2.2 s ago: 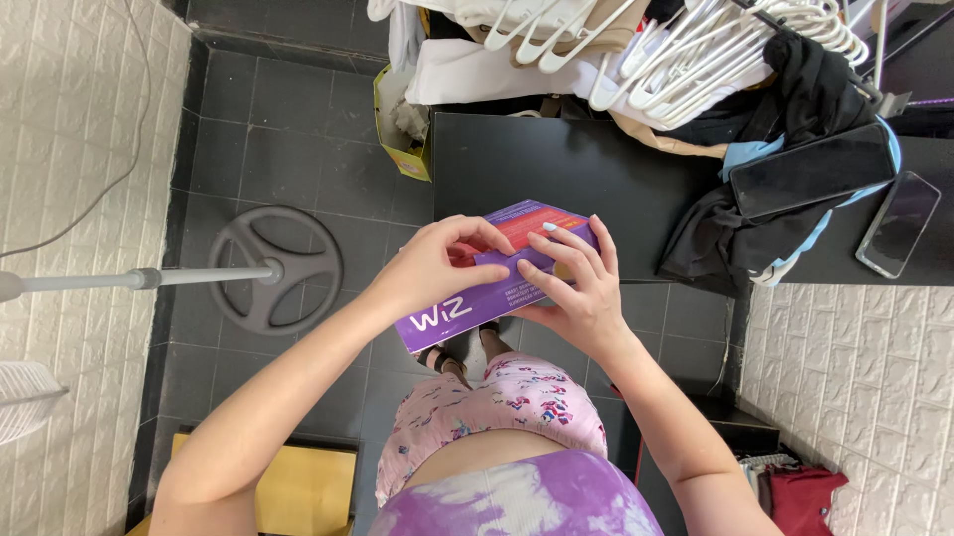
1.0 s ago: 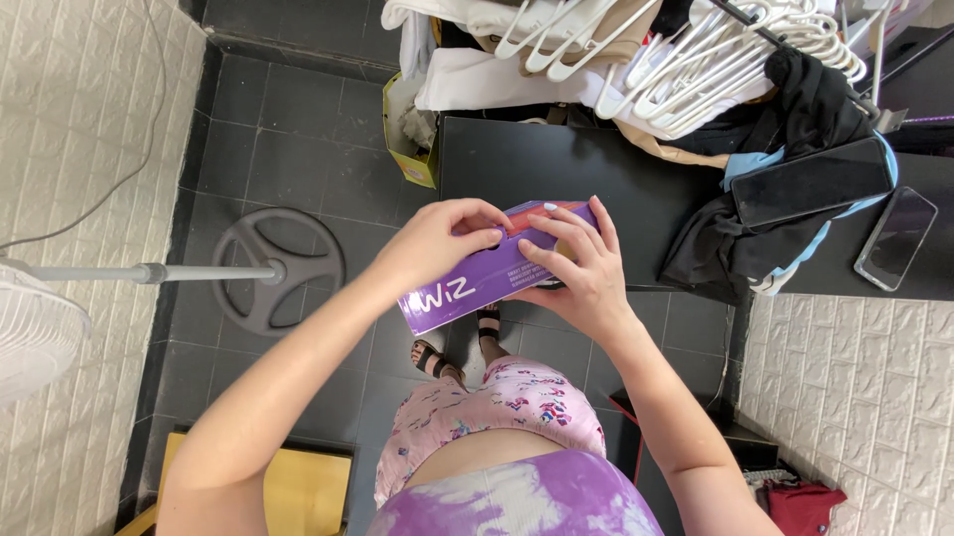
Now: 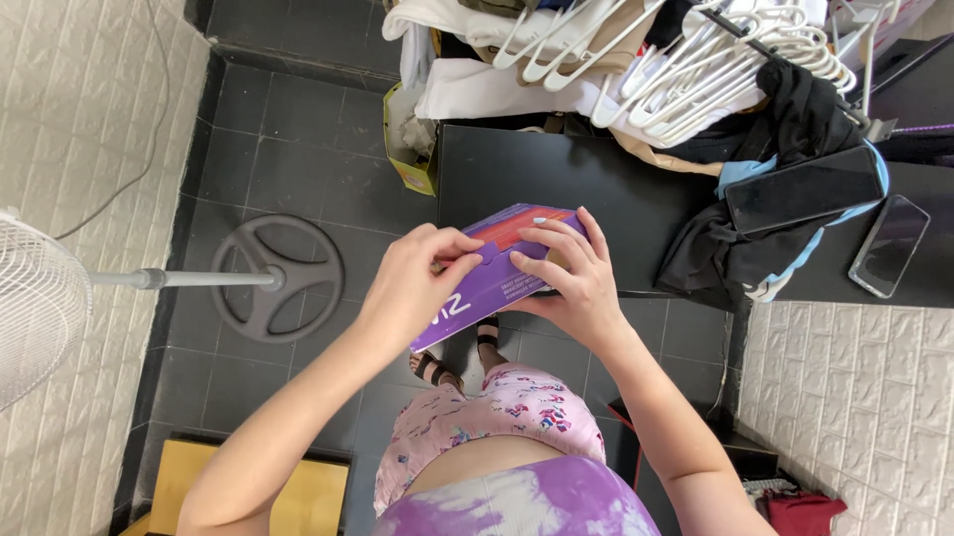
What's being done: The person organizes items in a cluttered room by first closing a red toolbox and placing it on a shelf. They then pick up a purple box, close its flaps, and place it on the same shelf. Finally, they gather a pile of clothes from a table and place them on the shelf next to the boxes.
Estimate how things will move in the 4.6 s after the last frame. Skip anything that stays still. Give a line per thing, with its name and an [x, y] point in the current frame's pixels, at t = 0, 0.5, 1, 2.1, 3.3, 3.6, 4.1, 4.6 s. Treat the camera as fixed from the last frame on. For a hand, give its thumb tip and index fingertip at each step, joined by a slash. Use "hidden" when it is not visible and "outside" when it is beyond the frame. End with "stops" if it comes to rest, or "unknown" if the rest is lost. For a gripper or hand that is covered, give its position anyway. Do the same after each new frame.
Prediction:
purple and white WiZ box: [495, 272] [489, 260] [450, 260] [373, 0] outside outside outside outside
left hand: [480, 262]/[483, 250] [483, 305]/[483, 240] [443, 308]/[432, 262] [205, 256]/[212, 247] outside outside outside outside
right hand: [497, 301]/[511, 256] [492, 284]/[507, 239] [472, 282]/[472, 226] [314, 4]/outside outside outside outside outside

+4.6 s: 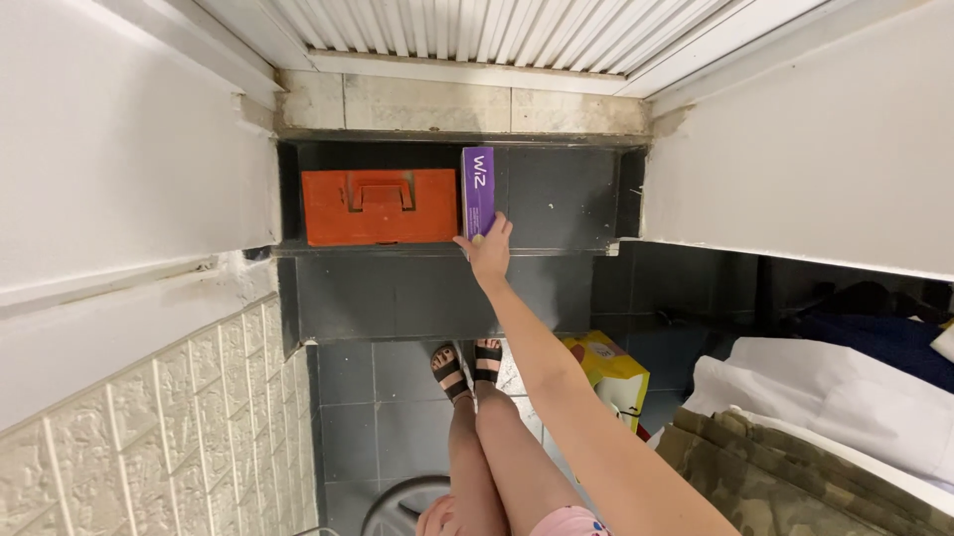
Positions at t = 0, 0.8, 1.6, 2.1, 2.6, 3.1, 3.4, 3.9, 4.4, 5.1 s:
left hand: [453, 517]/[459, 502] [453, 515]/[458, 484] [591, 513]/[577, 514] outside outside outside outside outside outside outside
right hand: [458, 235]/[498, 214] [520, 349]/[530, 342] outside outside outside outside outside outside outside outside

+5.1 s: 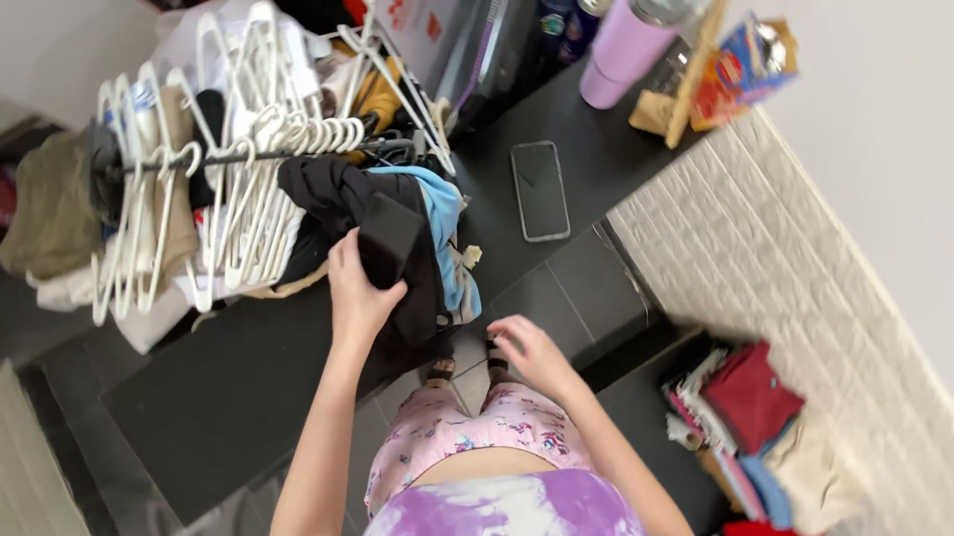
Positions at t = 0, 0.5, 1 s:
black smartphone: [388, 240] [309, 371] [317, 359]
left hand: [399, 286]/[356, 230] [348, 401]/[284, 380] [345, 391]/[289, 371]
right hand: [497, 339]/[487, 331] [467, 266]/[470, 241] [474, 265]/[475, 262]

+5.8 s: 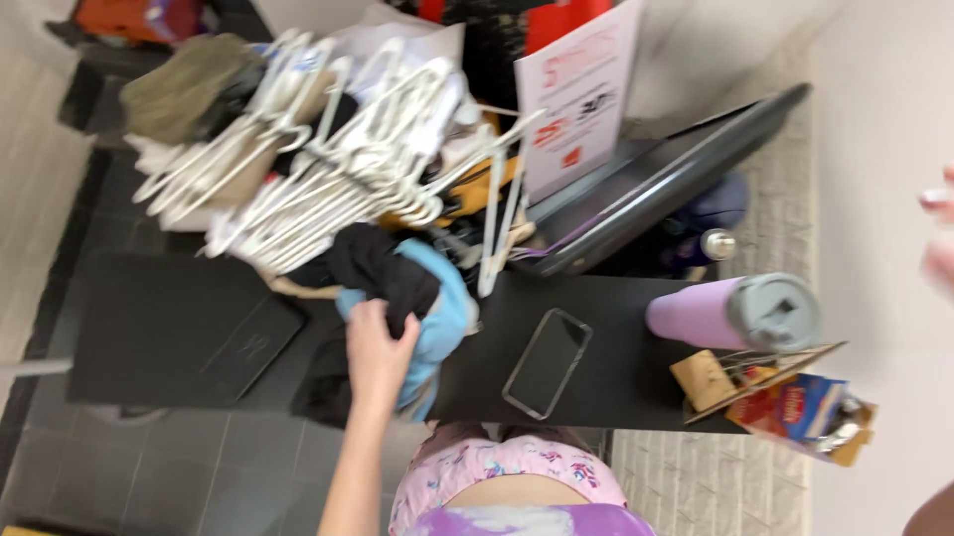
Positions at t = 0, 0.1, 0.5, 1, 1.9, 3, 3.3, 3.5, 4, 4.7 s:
black garment: [373, 298] [365, 311] [287, 354] [235, 458] outside outside outside outside outside outside
light blue and grey garment: [440, 320] [430, 331] [359, 387] [337, 461] outside outside outside outside outside outside
left hand: [412, 319]/[389, 309] [389, 327]/[379, 322] [266, 375]/[290, 357] [248, 516]/[217, 445] outside outside outside outside outside outside

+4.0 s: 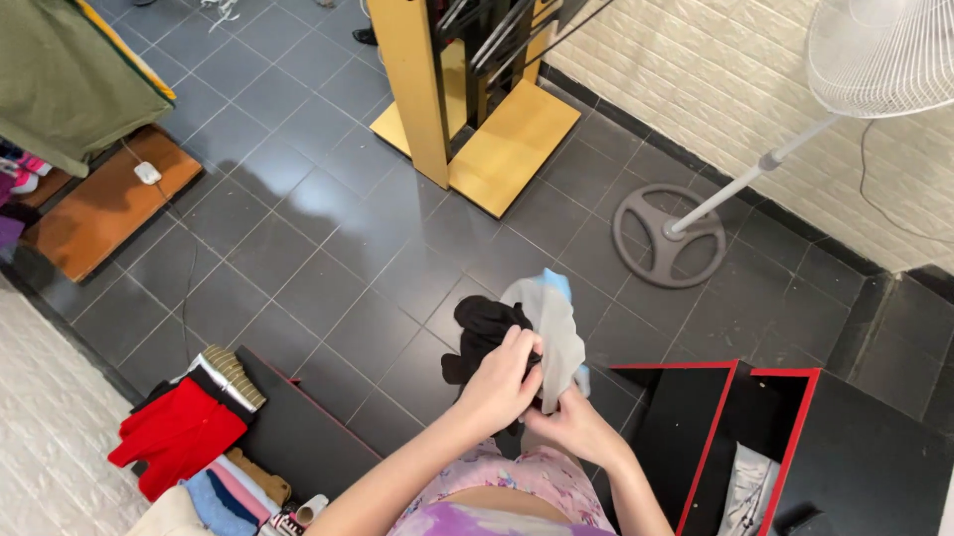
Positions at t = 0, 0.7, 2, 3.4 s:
black garment: [484, 339] [706, 300] outside outside
light blue and grey garment: [552, 328] [765, 290] outside outside
left hand: [537, 368]/[537, 356] [636, 288]/[639, 281] [859, 195]/[854, 204] outside
right hand: [526, 405]/[521, 379] [742, 331]/[751, 306] outside outside

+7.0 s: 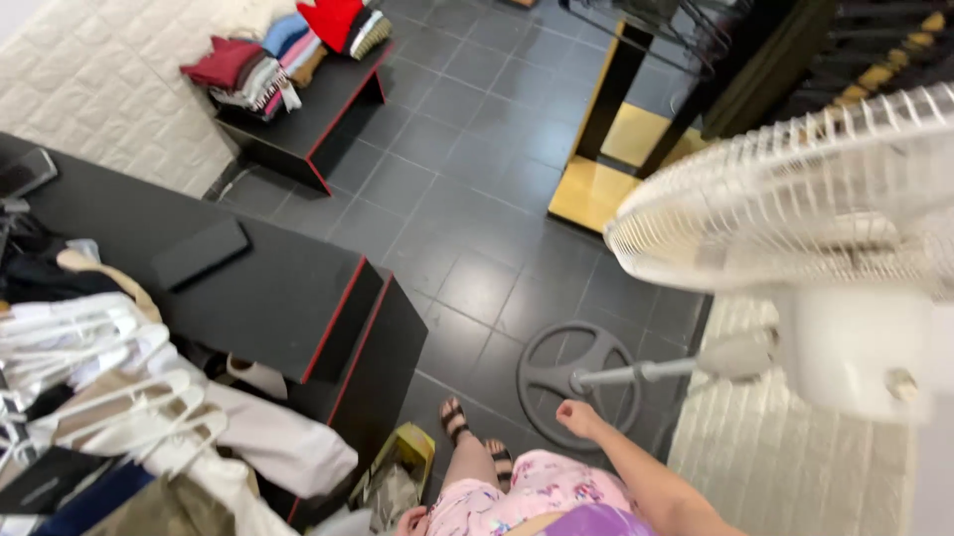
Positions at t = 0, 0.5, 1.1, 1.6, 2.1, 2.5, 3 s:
black smartphone: [200, 253] [200, 253] [200, 253] [200, 253] [200, 253] [199, 244] [175, 206]
left hand: [433, 494]/[430, 485] [424, 335]/[430, 327] [404, 199]/[416, 180] [293, 151]/[279, 141] [192, 201]/[155, 225] [182, 203]/[156, 229] [155, 156]/[133, 202]
right hand: [555, 416]/[555, 416] [489, 289]/[489, 292] [517, 188]/[520, 193] [454, 121]/[454, 125] [297, 119]/[295, 124] [97, 106]/[90, 108] [20, 157]/outside

